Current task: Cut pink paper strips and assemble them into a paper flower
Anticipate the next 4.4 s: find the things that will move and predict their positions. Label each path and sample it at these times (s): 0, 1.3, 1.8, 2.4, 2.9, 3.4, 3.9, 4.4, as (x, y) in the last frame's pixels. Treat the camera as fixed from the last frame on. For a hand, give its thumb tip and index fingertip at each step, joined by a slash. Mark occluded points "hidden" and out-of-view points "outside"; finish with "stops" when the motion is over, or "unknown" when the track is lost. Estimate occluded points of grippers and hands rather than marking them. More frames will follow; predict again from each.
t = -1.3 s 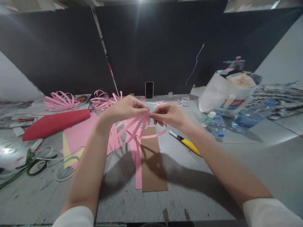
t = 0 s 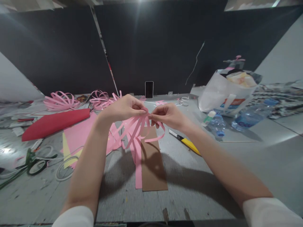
fan of joined pink paper strips: (135, 124) (123, 122) (122, 121) (122, 113) (112, 107) (108, 109) (107, 111) (114, 121)
left hand: (147, 114)/(147, 117) (129, 114)/(128, 115) (128, 113)/(126, 114) (123, 99)/(122, 101) (108, 88)/(110, 89) (111, 89)/(113, 92) (111, 85)/(112, 88) (128, 119)/(132, 121)
right hand: (146, 117)/(151, 122) (135, 131)/(137, 137) (136, 136)/(134, 139) (139, 129)/(137, 131) (145, 122)/(142, 114) (145, 121)/(142, 120) (145, 120)/(142, 123) (160, 124)/(157, 126)

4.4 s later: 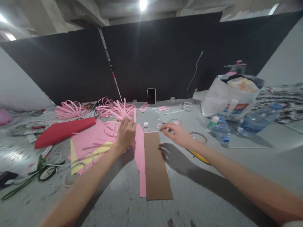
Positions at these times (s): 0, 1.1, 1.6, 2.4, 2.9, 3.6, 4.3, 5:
fan of joined pink paper strips: (118, 128) (116, 135) (117, 134) (116, 133) (118, 135) (121, 138) (127, 131) (127, 131)
left hand: (132, 126)/(135, 127) (133, 136)/(135, 136) (130, 136)/(134, 132) (127, 134)/(128, 129) unknown
right hand: (163, 131)/(160, 133) (170, 146)/(164, 146) (170, 146)/(164, 147) (170, 146)/(164, 147) (170, 147)/(164, 146) (170, 146)/(164, 146) (169, 146)/(163, 145) (168, 145)/(162, 143)

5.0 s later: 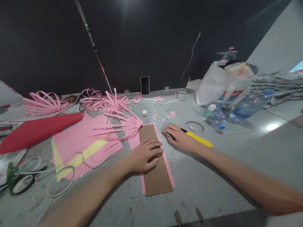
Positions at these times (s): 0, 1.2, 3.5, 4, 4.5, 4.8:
yellow and black utility knife: (197, 138) (197, 138) hidden (179, 153) (162, 138) (161, 136)
left hand: (158, 159)/(165, 155) (158, 158)/(164, 155) (159, 157)/(158, 145) (157, 154)/(159, 143) (155, 150)/(156, 142) (155, 150)/(155, 142)

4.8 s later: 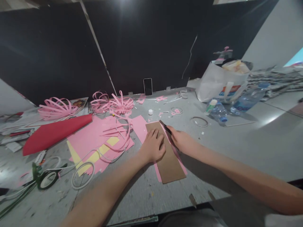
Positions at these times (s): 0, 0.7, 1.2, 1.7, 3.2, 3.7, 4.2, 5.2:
yellow and black utility knife: (169, 131) (167, 132) (167, 134) (171, 142) (202, 194) (195, 161) (189, 136) (170, 131)
right hand: (172, 135)/(167, 128) (167, 135)/(165, 131) (168, 137)/(167, 135) (173, 145)/(170, 143) outside/(200, 194) unknown

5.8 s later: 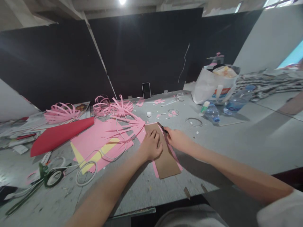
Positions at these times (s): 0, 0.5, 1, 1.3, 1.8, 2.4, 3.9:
pink paper strip: (172, 153) (172, 153) (172, 153) (172, 153) (176, 142) (178, 132) (181, 141)
yellow and black utility knife: (166, 131) (167, 133) (173, 126) (171, 123) (176, 120) stops
left hand: (162, 144)/(160, 136) (162, 144)/(160, 136) (162, 144)/(160, 136) (161, 144)/(160, 136) (162, 144)/(161, 135) (162, 144)/(160, 136) (150, 123)/(150, 127)
right hand: (168, 134)/(164, 130) (169, 137)/(165, 133) (176, 131)/(172, 125) (171, 126)/(169, 124) (158, 122)/(160, 125) (159, 122)/(160, 124) (150, 124)/(151, 126)

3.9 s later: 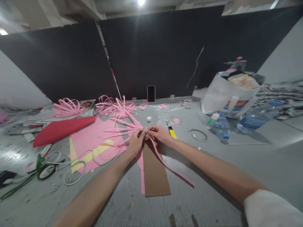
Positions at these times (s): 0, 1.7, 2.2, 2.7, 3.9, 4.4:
fan of joined pink paper strips: (125, 129) (108, 129) (106, 132) hidden (126, 134) (126, 135)
pink paper strip: (165, 165) (156, 164) (155, 163) (156, 164) (157, 155) (155, 154)
left hand: (146, 130)/(146, 133) (127, 117)/(128, 117) (98, 128)/(93, 129) unknown
right hand: (146, 131)/(148, 133) (149, 133)/(152, 137) (148, 133)/(150, 137) (147, 134)/(150, 137) (151, 127)/(151, 131) (152, 127)/(151, 129)

